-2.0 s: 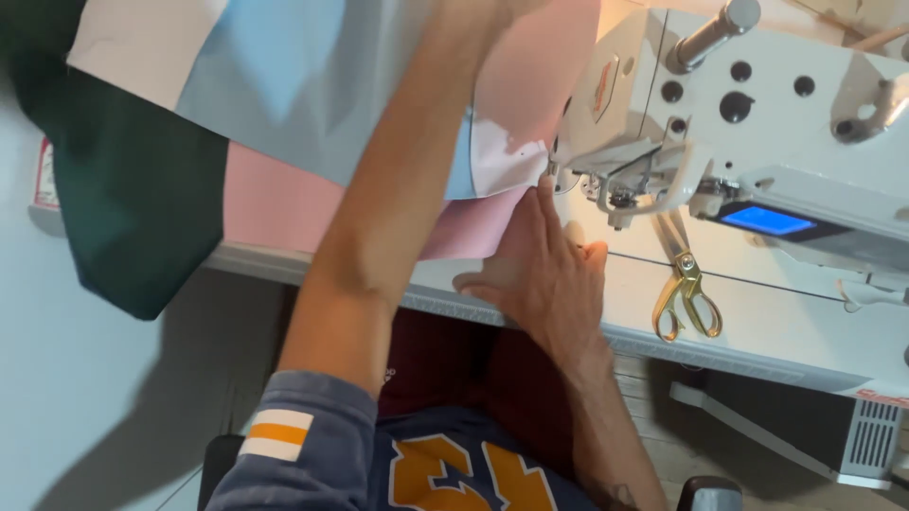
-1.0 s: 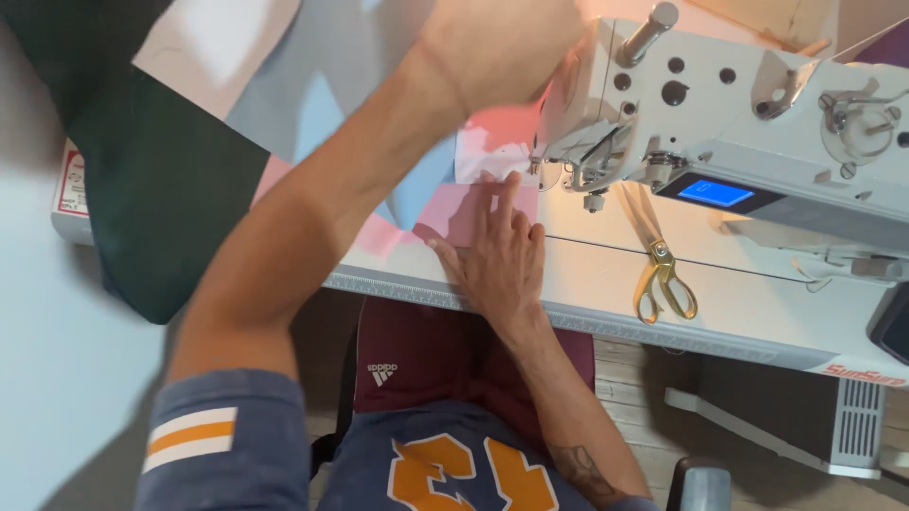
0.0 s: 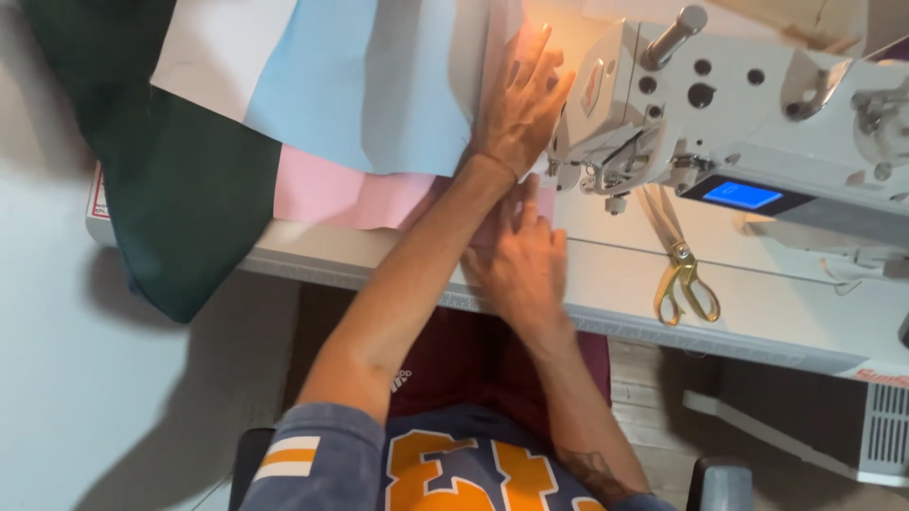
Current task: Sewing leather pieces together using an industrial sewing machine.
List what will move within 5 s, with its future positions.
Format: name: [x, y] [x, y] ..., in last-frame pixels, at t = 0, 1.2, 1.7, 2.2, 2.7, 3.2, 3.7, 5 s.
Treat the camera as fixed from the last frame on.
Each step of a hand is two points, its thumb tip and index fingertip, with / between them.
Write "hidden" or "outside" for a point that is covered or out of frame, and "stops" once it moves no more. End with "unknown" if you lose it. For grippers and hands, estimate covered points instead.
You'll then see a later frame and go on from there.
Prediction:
light blue, white and pink leather piece: [362, 92] [366, 102] [371, 102] [372, 99] [369, 99] [370, 100] [368, 102] [345, 113]
left hand: [553, 99]/[559, 72] [561, 95]/[559, 86] [565, 96]/[566, 86] [570, 90]/[568, 83] [568, 87]/[569, 77] [560, 86]/[568, 71] [560, 87]/[565, 71] [547, 102]/[554, 79]
right hand: [466, 252]/[520, 189] [503, 252]/[542, 202] [501, 251]/[542, 202] [501, 252]/[542, 199] [673, 274]/[684, 261] [793, 278]/[850, 269] [779, 283]/[790, 273] [679, 320]/[689, 305]

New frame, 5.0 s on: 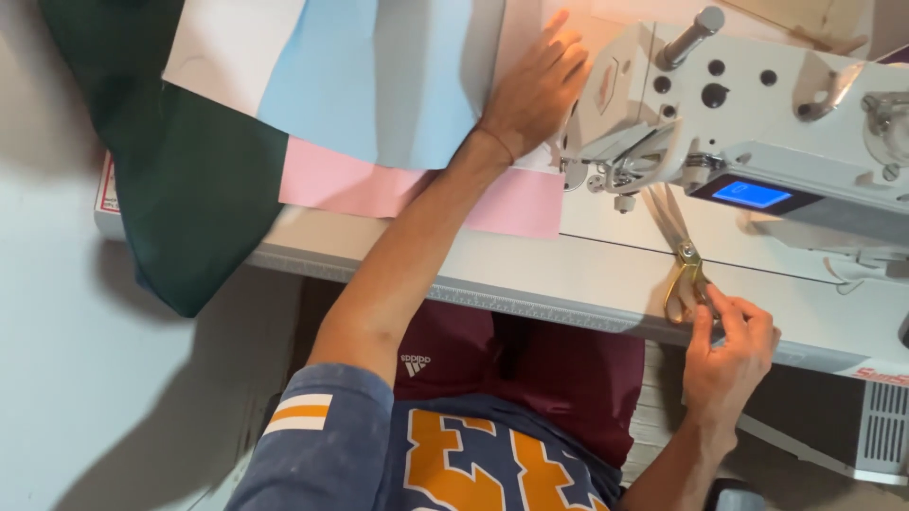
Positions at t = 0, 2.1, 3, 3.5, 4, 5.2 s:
light blue, white and pink leather piece: [372, 85] [350, 116] [357, 100] [363, 95] [362, 94] [281, 244]
gold-handled scissors: [687, 260] [713, 263] [665, 289] [511, 256] [507, 232] [754, 277]
left hand: [578, 81]/[587, 57] [516, 151]/[525, 136] [477, 232]/[494, 198] [480, 236]/[499, 192] [480, 234]/[500, 193] [225, 394]/[241, 371]
right hand: [699, 307]/[710, 292] [901, 303]/[906, 303] [648, 340]/[688, 306] [539, 275]/[487, 299] [524, 238]/[484, 261] [732, 310]/[760, 293]

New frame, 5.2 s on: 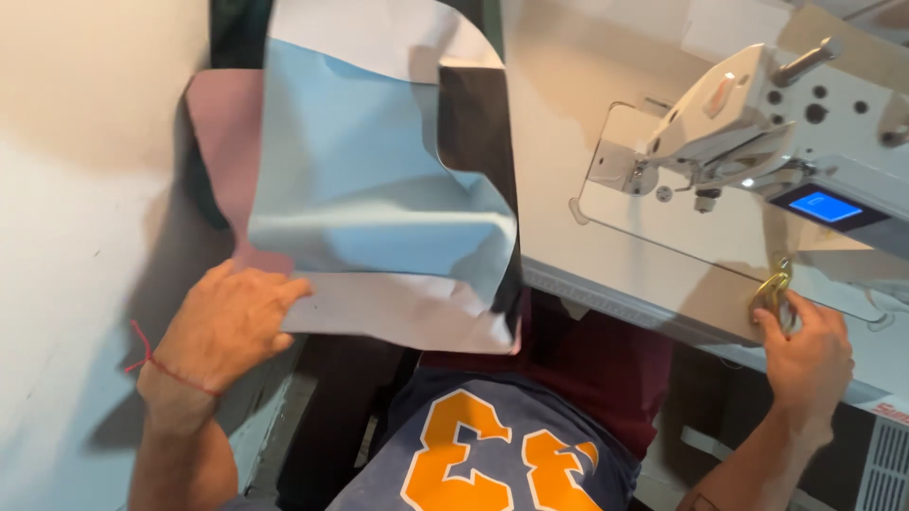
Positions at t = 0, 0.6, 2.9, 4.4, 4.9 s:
light blue, white and pink leather piece: [369, 177] [371, 174] [442, 168] [445, 196] [455, 198]
left hand: [296, 308]/[314, 288] [479, 191]/[455, 137] [579, 68]/[571, 47] unknown
right hand: [755, 307]/[780, 295] [551, 285]/[549, 267] [523, 318]/[514, 312] [542, 339]/[544, 342] [556, 340]/[550, 339]

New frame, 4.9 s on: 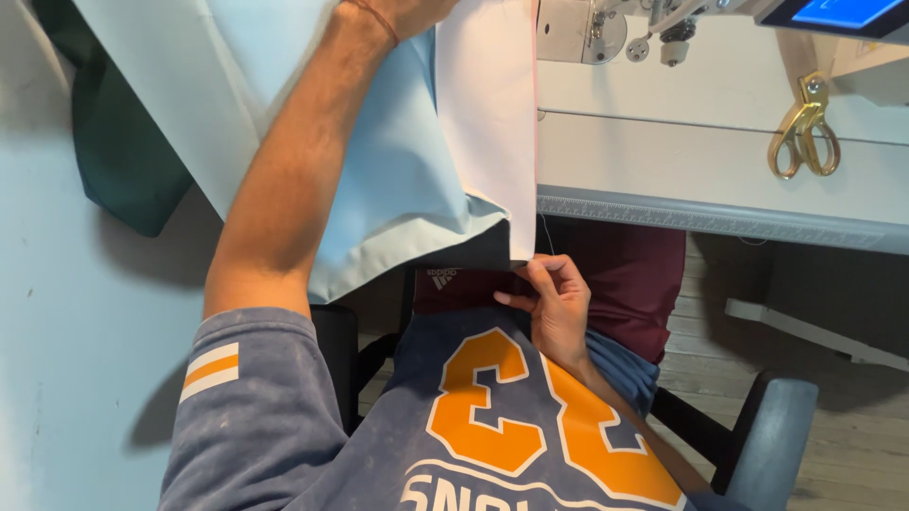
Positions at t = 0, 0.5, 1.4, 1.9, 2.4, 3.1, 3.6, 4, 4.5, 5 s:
light blue, white and pink leather piece: [376, 128] [364, 138] [340, 144] [343, 153] [343, 161] [350, 164] [366, 159] [367, 158] stops
right hand: [532, 264]/[526, 265] [543, 262]/[544, 270] [513, 277]/[506, 278] [506, 274]/[503, 279] [505, 281]/[498, 287] [492, 333]/[492, 339] [512, 326]/[514, 333] [526, 303]/[528, 308] [572, 106]/[612, 40] [582, 61]/[601, 25]

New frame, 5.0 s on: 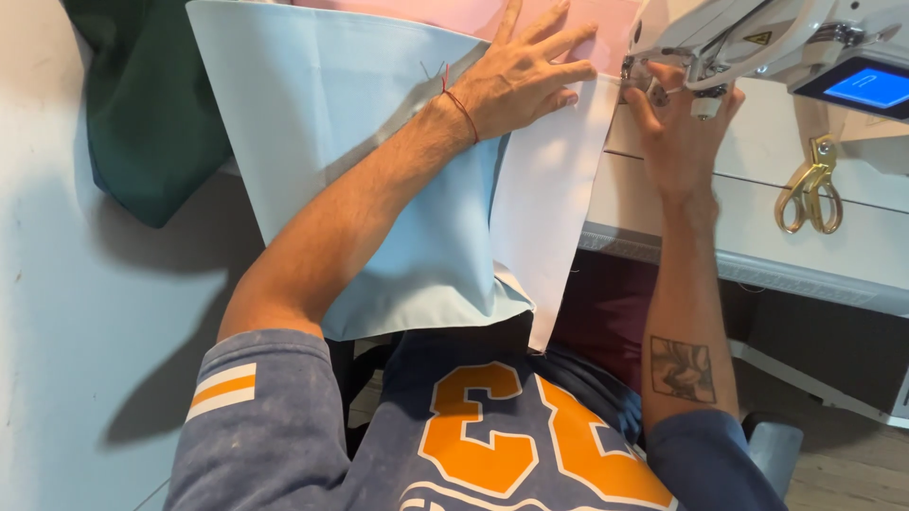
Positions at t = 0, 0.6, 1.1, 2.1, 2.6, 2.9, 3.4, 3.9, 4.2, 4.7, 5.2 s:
right hand: [630, 103]/[654, 73] [625, 102]/[631, 101] [633, 121]/[661, 81] [539, 307]/[537, 306] [541, 311]/[523, 313] [543, 310]/[525, 313] stops

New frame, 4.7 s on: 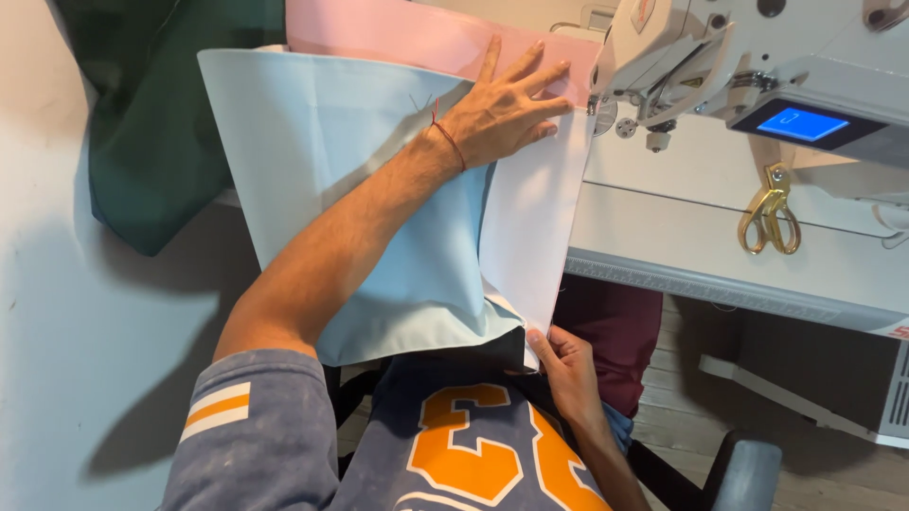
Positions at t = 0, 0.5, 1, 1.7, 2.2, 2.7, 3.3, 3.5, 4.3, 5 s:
left hand: [552, 135]/[565, 111] [553, 134]/[568, 108] [552, 136]/[568, 110] [555, 135]/[571, 109] [563, 143]/[560, 133] [570, 183]/[569, 138] [570, 185]/[582, 126] [566, 184]/[579, 118] [564, 198]/[587, 123] [569, 199]/[584, 126]
right hand: [533, 333]/[517, 337] [534, 333]/[519, 340] [532, 334]/[515, 337] [532, 333]/[513, 333] [531, 332]/[514, 333] [566, 338]/[529, 349] [529, 333]/[517, 323] stops

